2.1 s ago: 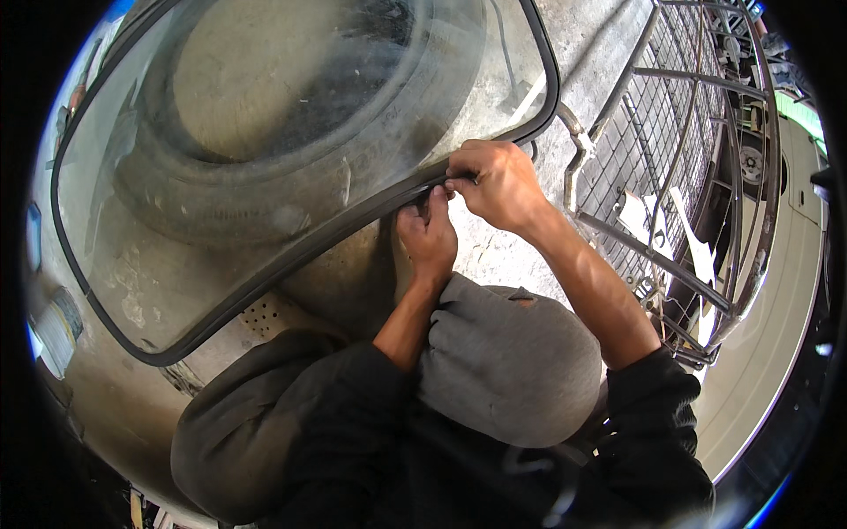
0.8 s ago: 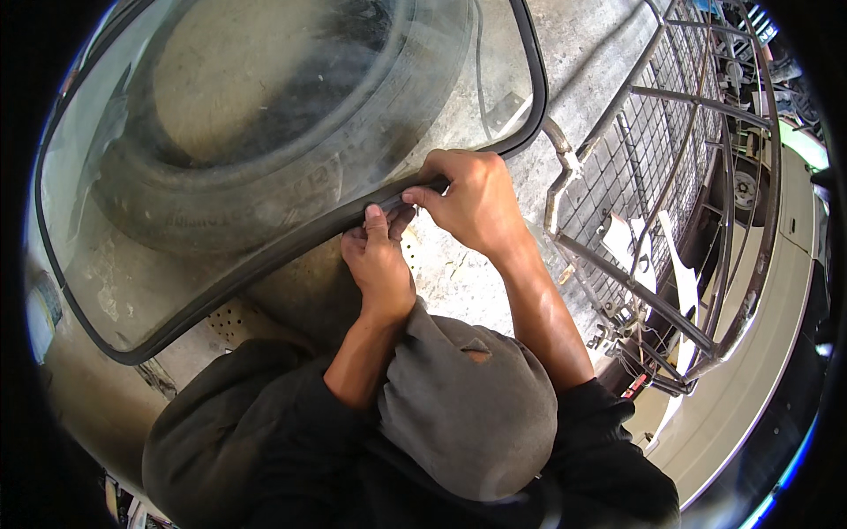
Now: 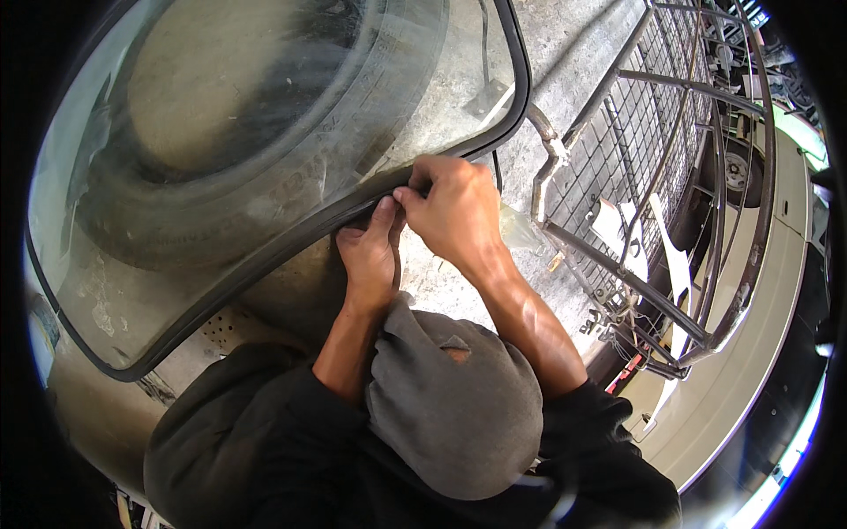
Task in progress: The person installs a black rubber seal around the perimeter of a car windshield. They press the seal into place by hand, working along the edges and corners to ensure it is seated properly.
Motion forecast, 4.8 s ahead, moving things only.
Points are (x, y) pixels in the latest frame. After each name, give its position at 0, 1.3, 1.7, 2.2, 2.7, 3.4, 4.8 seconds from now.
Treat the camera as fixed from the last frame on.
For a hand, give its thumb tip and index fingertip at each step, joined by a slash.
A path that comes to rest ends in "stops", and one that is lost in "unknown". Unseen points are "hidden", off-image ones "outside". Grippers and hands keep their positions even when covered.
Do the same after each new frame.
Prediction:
black rubber seal strip: (389, 189) (415, 180) (412, 182) (433, 169) (433, 172) (447, 164) (452, 159)
left hand: (387, 199)/(387, 179) (407, 187)/(414, 174) (414, 192)/(423, 171) (412, 177)/(425, 170) (413, 176)/(427, 167) (426, 167)/(438, 159) (439, 171)/(455, 160)
right hand: (404, 190)/(420, 184) (428, 178)/(439, 164) (424, 181)/(443, 179) (447, 170)/(457, 153) (443, 163)/(458, 155) (462, 161)/(474, 155) (466, 154)/(478, 152)

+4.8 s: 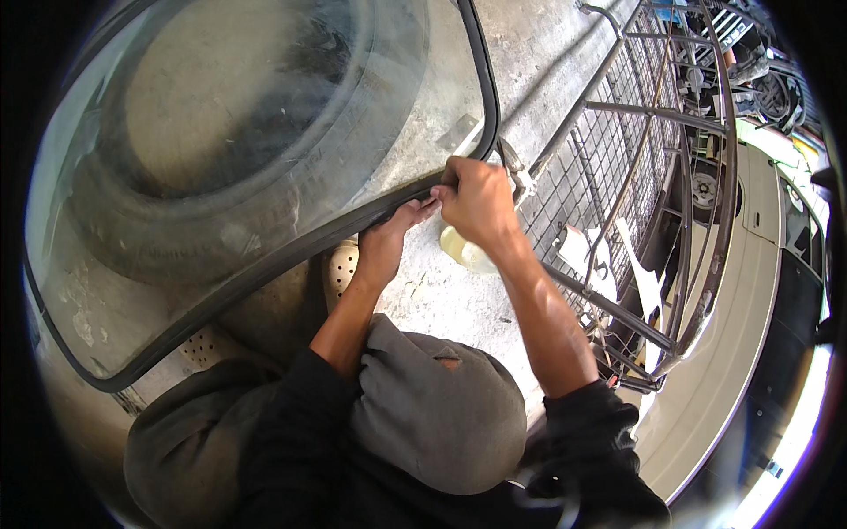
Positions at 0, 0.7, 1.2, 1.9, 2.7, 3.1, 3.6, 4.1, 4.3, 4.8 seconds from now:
black rubber seal strip: (426, 192) (420, 190) (431, 194) (423, 189) (431, 180) (427, 187) (442, 183) (448, 195) (461, 186) (462, 183)
left hand: (414, 203)/(429, 193) (416, 194)/(424, 187) (419, 200)/(426, 196) (429, 198)/(438, 191) (418, 186)/(427, 183) (414, 188)/(411, 185) (414, 193)/(409, 182) (438, 208)/(431, 199) (432, 201)/(427, 193) (400, 201)/(401, 208)
right hand: (439, 187)/(451, 186) (431, 195)/(449, 189) (444, 193)/(451, 183) (438, 181)/(446, 175) (449, 185)/(458, 176) (443, 183)/(450, 178) (455, 182)/(469, 170) (458, 188)/(452, 188) (478, 172)/(464, 183) (493, 158)/(495, 150)

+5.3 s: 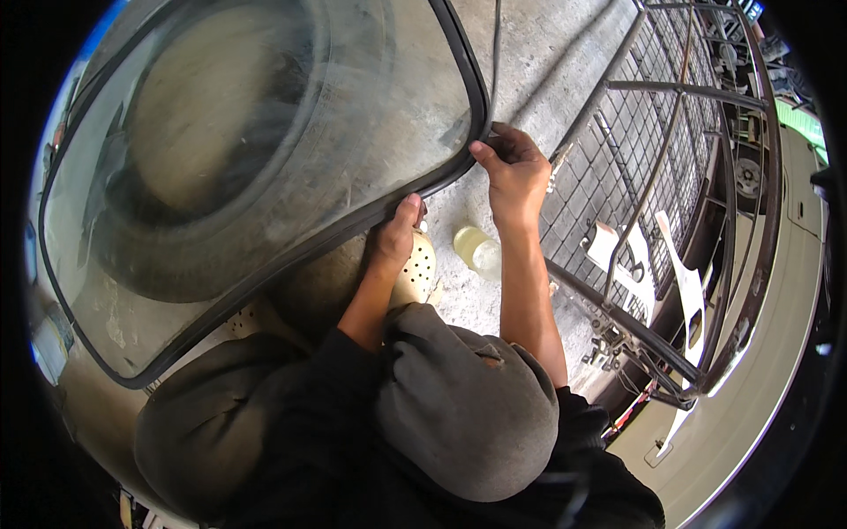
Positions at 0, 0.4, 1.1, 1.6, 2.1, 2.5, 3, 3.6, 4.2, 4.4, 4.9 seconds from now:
black rubber seal strip: (453, 175) (452, 183) (458, 177) (455, 176) (458, 169) (469, 164) (456, 172) (464, 158) stops
left hand: (411, 197)/(417, 209) (423, 197)/(426, 196) (414, 200)/(421, 213) (385, 207)/(397, 209) (386, 201)/(401, 212) (462, 278)/(434, 282) (376, 188)/(386, 175) (431, 167)/(430, 155) (432, 175)/(424, 163) (431, 174)/(424, 162) (399, 198)/(407, 176)
right hand: (475, 145)/(490, 132) (463, 171)/(477, 153) (439, 181)/(448, 159) (441, 183)/(442, 157) (435, 170)/(441, 158) (441, 177)/(446, 167) (417, 186)/(428, 163) (447, 172)/(450, 164) (461, 170)/(462, 171) (457, 169)/(450, 168) (435, 170)/(440, 161)

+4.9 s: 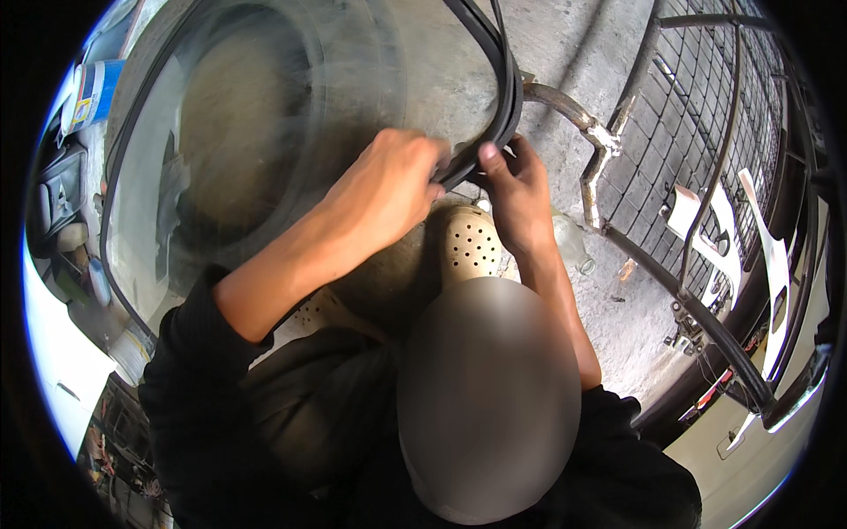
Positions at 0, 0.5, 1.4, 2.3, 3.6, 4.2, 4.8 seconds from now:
black rubber seal strip: (506, 128) (495, 148) (497, 146) (499, 144) (507, 155) (535, 158) (528, 144)
left hand: (433, 187)/(439, 163) (414, 205)/(406, 188) (424, 178)/(412, 169) (431, 191)/(417, 179) (443, 162)/(480, 170) (446, 165)/(478, 167) (444, 155)/(479, 150)
right hand: (471, 149)/(481, 136) (444, 176)/(476, 139) (451, 176)/(452, 157) (448, 171)/(454, 153) (475, 180)/(488, 184) (481, 180)/(502, 164) (481, 170)/(496, 161)

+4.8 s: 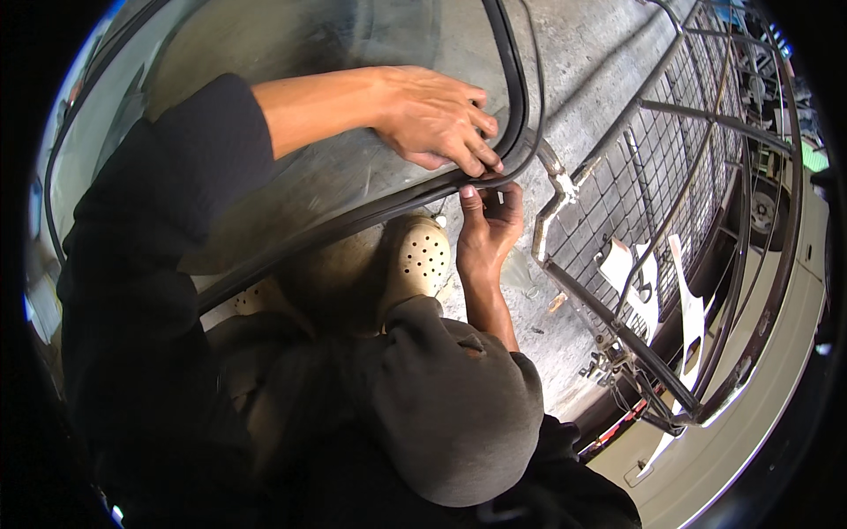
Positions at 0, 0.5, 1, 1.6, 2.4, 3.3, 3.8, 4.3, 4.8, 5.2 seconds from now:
black rubber seal strip: (513, 176) (510, 169) (509, 165) (499, 170) (494, 170) (497, 170) (500, 166) (505, 159) stops
left hand: (437, 165)/(471, 170) (437, 165)/(476, 174) (443, 165)/(479, 177) (394, 198)/(406, 179) (364, 234)/(383, 215) (360, 236)/(383, 216) (364, 233)/(382, 216) stops
right hand: (464, 188)/(479, 183) (458, 187)/(482, 184) (444, 191)/(491, 169) (428, 209)/(446, 185) (442, 188)/(451, 174) (443, 192)/(444, 175) (458, 184)/(454, 174) (465, 181)/(461, 170) (484, 175)/(476, 161) (479, 174)/(474, 163)

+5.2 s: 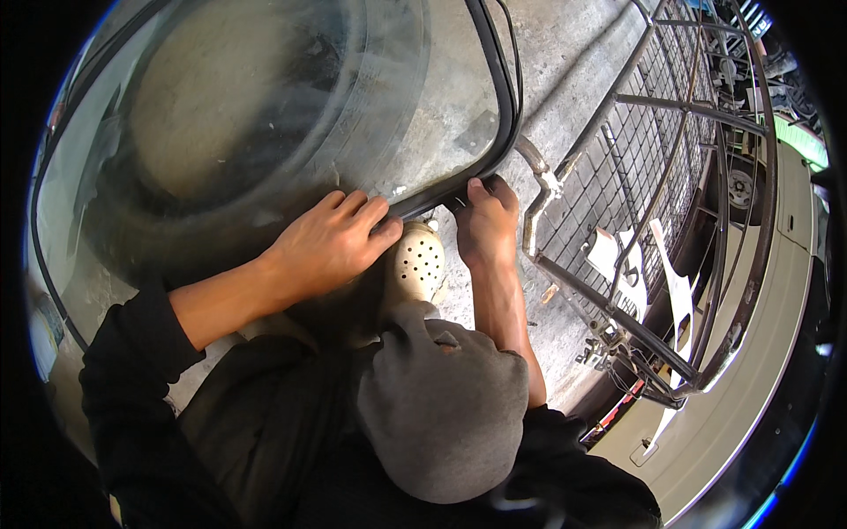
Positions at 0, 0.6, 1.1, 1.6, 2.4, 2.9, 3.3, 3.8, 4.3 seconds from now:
black rubber seal strip: (502, 157) (506, 155) (508, 151) (508, 145) (511, 141) (512, 136) (514, 130) (516, 115) (515, 107)
right hand: (473, 177)/(466, 166) (481, 173)/(470, 161) (488, 168)/(475, 160) (486, 163)/(476, 154) (502, 152)/(488, 145) (506, 145)/(490, 139) (512, 140)/(495, 132) (511, 126)/(494, 121) (514, 114)/(493, 112)

